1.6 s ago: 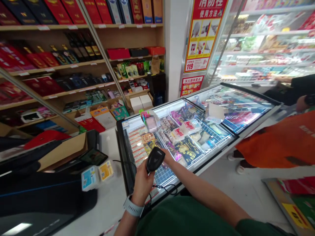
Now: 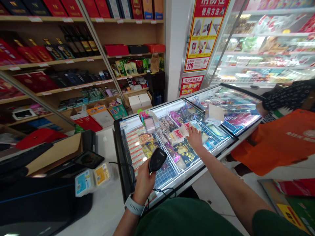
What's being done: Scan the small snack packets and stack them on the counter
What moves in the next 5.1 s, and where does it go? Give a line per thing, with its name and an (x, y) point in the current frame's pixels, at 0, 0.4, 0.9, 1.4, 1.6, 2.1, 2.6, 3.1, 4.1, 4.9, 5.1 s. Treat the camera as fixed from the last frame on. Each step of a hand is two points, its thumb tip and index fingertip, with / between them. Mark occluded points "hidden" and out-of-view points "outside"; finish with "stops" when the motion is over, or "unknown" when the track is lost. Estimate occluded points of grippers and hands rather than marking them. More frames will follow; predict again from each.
small clear packet with pink-red label: (188, 127) (187, 128) (187, 130) (184, 132) (181, 137) (179, 142) (180, 143) hidden hidden (174, 150) (174, 147)
right hand: (188, 136)/(189, 128) (189, 136)/(189, 131) (192, 135)/(191, 131) (188, 138)/(187, 134) (187, 140)/(184, 137) (185, 144)/(182, 141) (184, 144)/(184, 135) (177, 150)/(175, 144) (186, 156)/(185, 154) (182, 152)/(180, 152) (182, 149)/(180, 149)

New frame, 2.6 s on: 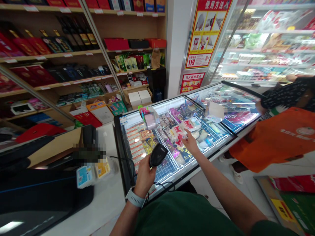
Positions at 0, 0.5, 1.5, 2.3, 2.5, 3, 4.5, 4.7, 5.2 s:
small clear packet with pink-red label: (180, 139) hidden hidden (174, 146) (174, 143) (177, 134) (175, 132) stops
right hand: (184, 139)/(184, 131) (176, 146)/(175, 140) (186, 151)/(184, 150) (181, 148)/(180, 148) (181, 145)/(180, 145) (184, 136)/(182, 136) (182, 135)/(181, 134) stops

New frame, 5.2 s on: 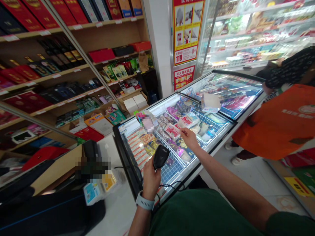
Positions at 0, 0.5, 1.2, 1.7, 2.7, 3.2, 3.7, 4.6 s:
black handheld barcode scanner: (161, 157) (161, 157) (161, 157) (161, 158) (161, 157) (161, 158) (161, 157) (155, 160)
small clear packet with pink-red label: (172, 132) (172, 132) (172, 132) (172, 132) (172, 132) (172, 133) (172, 132) (153, 145)
left hand: (158, 166)/(158, 155) (158, 166)/(159, 156) (158, 166)/(158, 155) (158, 166)/(159, 156) (158, 167)/(159, 156) (158, 167)/(158, 156) (158, 166)/(158, 155) (154, 175)/(152, 160)
right hand: (181, 132)/(180, 131) (180, 133)/(179, 132) (180, 133)/(179, 132) (180, 133)/(179, 132) (180, 133)/(179, 132) (180, 133)/(179, 132) (180, 133)/(179, 132) (159, 150)/(161, 149)

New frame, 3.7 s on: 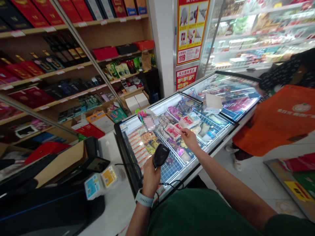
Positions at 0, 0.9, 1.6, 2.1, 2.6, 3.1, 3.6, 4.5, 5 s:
black handheld barcode scanner: (161, 155) (155, 158) (141, 173) (137, 176) (157, 160) (165, 156) (163, 155) (157, 154) (157, 157)
small clear packet with pink-red label: (173, 132) (154, 143) (113, 173) (107, 176) stops
small clear packet with pink-red label: hidden (178, 128) (178, 128) (178, 128) (178, 128) (178, 128) (178, 128) (177, 135) (176, 139)
left hand: (158, 164)/(158, 154) (154, 173)/(152, 158) (141, 186)/(138, 171) (136, 190)/(133, 174) (157, 171)/(154, 159) (166, 166)/(160, 155) (163, 165)/(160, 154) (157, 164)/(153, 153) (157, 166)/(153, 154)
right hand: (181, 133)/(180, 131) (159, 148)/(161, 148) (117, 175)/(120, 175) (117, 176)/(121, 179) (166, 149)/(168, 152) (180, 133)/(182, 138) (178, 128)/(180, 132) (181, 135)/(183, 137) (180, 134)/(182, 136)

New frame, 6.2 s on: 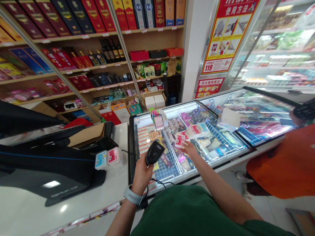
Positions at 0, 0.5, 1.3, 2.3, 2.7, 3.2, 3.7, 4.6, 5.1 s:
small clear packet with pink-red label: (180, 141) (178, 139) (178, 136) stops
right hand: (181, 143)/(182, 141) (181, 143)/(183, 141) (183, 140)/(184, 138) (184, 139)/(184, 136) (184, 139)/(184, 136) (184, 138)/(184, 136) stops

